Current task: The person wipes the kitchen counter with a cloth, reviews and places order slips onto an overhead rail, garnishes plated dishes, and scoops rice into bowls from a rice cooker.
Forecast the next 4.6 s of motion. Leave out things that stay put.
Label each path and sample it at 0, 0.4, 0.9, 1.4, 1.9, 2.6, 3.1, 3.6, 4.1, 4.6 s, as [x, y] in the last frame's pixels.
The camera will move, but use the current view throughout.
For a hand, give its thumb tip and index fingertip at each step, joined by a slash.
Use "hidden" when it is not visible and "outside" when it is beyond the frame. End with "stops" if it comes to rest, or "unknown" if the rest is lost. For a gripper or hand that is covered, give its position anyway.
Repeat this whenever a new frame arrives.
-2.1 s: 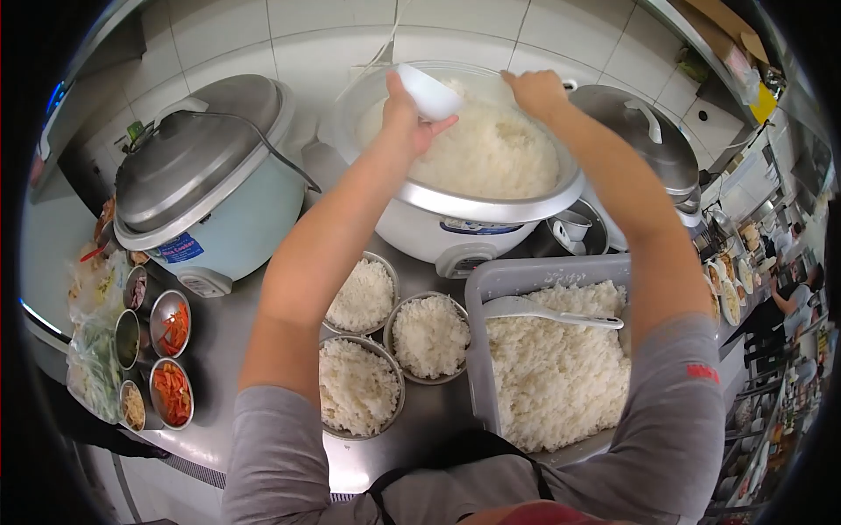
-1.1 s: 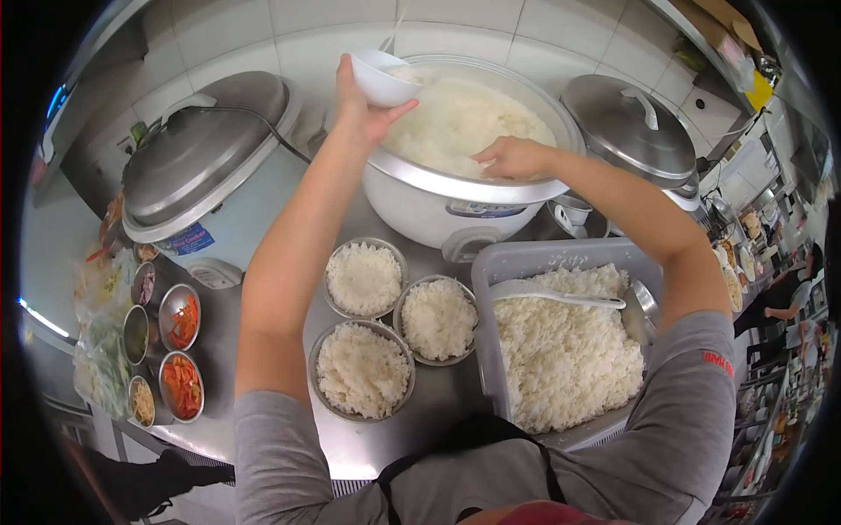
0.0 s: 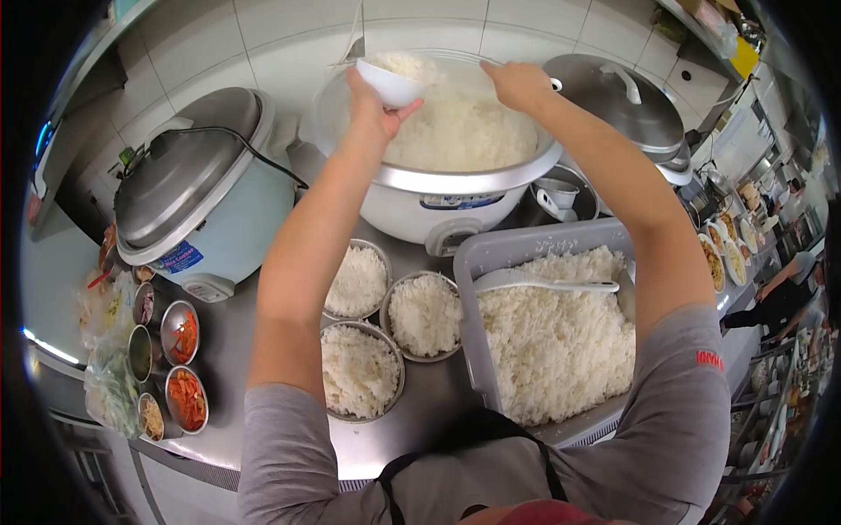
small white bowl: [394, 80] [364, 85] [345, 92] [390, 91] [382, 85] [374, 79] [376, 83] [387, 93] [385, 80] [375, 79]
white rice paddle: [478, 79] [432, 159] [457, 103] [422, 87] [438, 83] [459, 77] [420, 70] [423, 57] [414, 28] [446, 33]
left hand: [350, 66]/[382, 69] [324, 69]/[359, 66] [310, 79]/[347, 74] [353, 79]/[377, 79] [343, 79]/[375, 72] [341, 73]/[369, 59] [346, 71]/[379, 62] [360, 68]/[393, 70] [349, 69]/[386, 63] [343, 75]/[378, 62]
right hand: [501, 78]/[483, 63] [457, 156]/[434, 145] [481, 99]/[473, 101] [459, 99]/[439, 77] [476, 74]/[448, 49] [468, 102]/[461, 84] [440, 88]/[426, 71] [476, 66]/[442, 51] [472, 60]/[440, 40] [456, 76]/[447, 51]

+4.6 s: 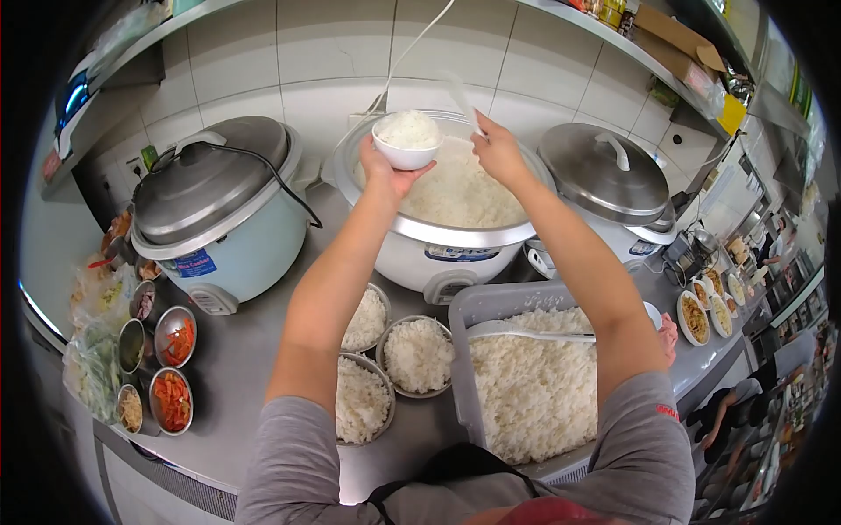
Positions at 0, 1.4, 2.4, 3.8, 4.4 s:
small white bowl: [406, 140] [561, 282] [673, 298] [677, 280] [677, 280]
small white bowl: [652, 316] [652, 316] [658, 317] [446, 377] [331, 412]
white rice paddle: [464, 104] [589, 279] [683, 304] [466, 137] [418, 186]
left hand: [374, 130]/[403, 122] [552, 253]/[573, 251] [637, 304]/[633, 303] [365, 380]/[419, 339] [272, 425]/[313, 382]
right hand: [468, 143]/[463, 120] [613, 315]/[604, 289] [679, 303]/[668, 303] [493, 135]/[472, 119] [441, 187]/[417, 180]

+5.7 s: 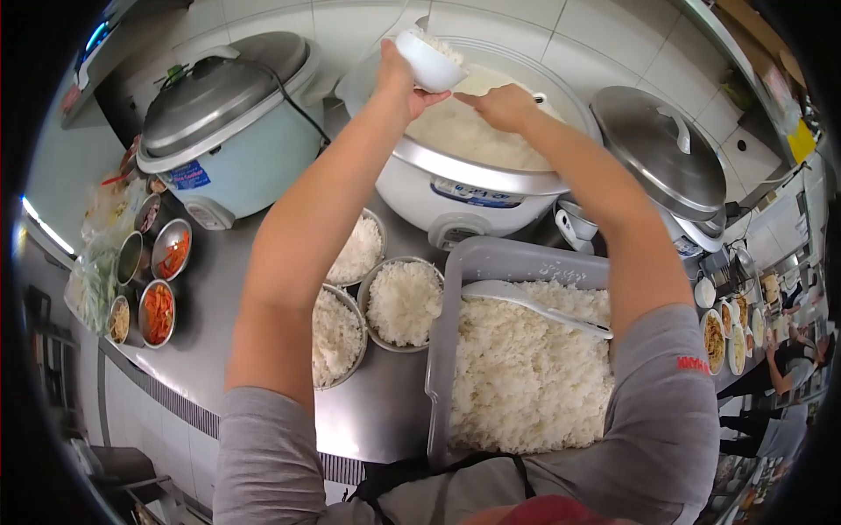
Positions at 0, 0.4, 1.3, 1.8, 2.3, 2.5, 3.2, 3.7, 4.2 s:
small white bowl: [430, 60] [392, 64] [471, 80] [458, 67] [450, 59] [448, 60] [472, 75] [468, 73] [453, 59]
white rice paddle: [460, 98] [462, 146] hidden hidden [510, 43] [484, 58] [517, 34] [520, 52] [484, 41]
left hand: [387, 40]/[417, 50] [350, 43]/[387, 47] [435, 62]/[458, 64] [421, 46]/[449, 39] [408, 45]/[433, 30] [409, 44]/[435, 30] [446, 28]/[471, 40] [429, 52]/[461, 44] [421, 47]/[438, 34]
right hand: [490, 101]/[465, 88] [491, 151]/[459, 136] [524, 93]/[521, 73] [562, 109]/[564, 108] [534, 74]/[524, 47] [521, 94]/[510, 65] [557, 59]/[538, 36] [550, 71]/[522, 47] [501, 91]/[499, 52]

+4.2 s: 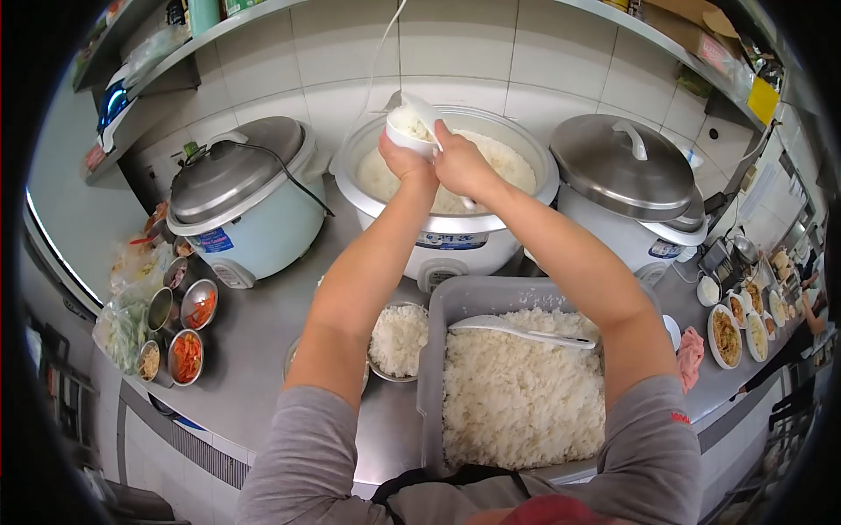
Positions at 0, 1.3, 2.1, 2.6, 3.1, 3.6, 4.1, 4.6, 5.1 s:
small white bowl: [410, 133] [459, 258] [500, 346] [701, 336] [703, 318] [706, 307] [706, 307] [706, 307] hidden
small white bowl: [670, 332] [670, 332] [670, 332] [670, 332] [670, 332] [670, 332] [622, 333] [402, 409] [327, 391]
white rice paddle: [423, 115] [477, 211] [572, 324] [734, 352] [723, 324] [671, 312] [654, 279] [485, 129] [449, 179]
left hand: [382, 128]/[396, 113] [424, 228]/[458, 219] [466, 324]/[500, 313] [528, 347]/[532, 339] [588, 369]/[588, 363] [594, 379]/[591, 373] [603, 330]/[618, 321] [334, 400]/[383, 376] [263, 379]/[300, 353]
right hand: [442, 153]/[438, 121] [529, 212]/[491, 189] [557, 356]/[537, 360] [717, 358]/[704, 353] [713, 323]/[709, 320] [671, 332]/[672, 339] [653, 318]/[652, 322] [504, 127]/[495, 116] [469, 177]/[451, 167]

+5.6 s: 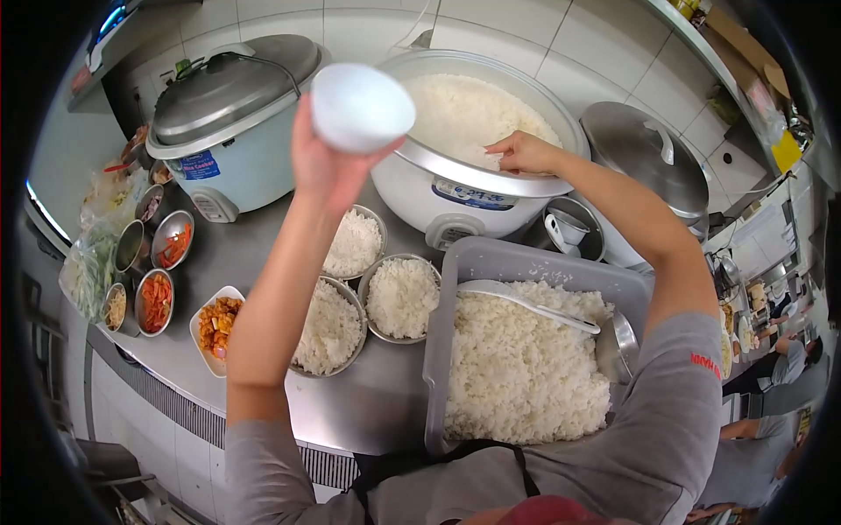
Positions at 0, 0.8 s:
small white bowl: [360, 109] [458, 81]
white rice paddle: [506, 132] [544, 134]
left hand: [308, 95]/[356, 79] [422, 61]/[448, 71]
right hand: [502, 163]/[483, 149] [567, 133]/[550, 120]

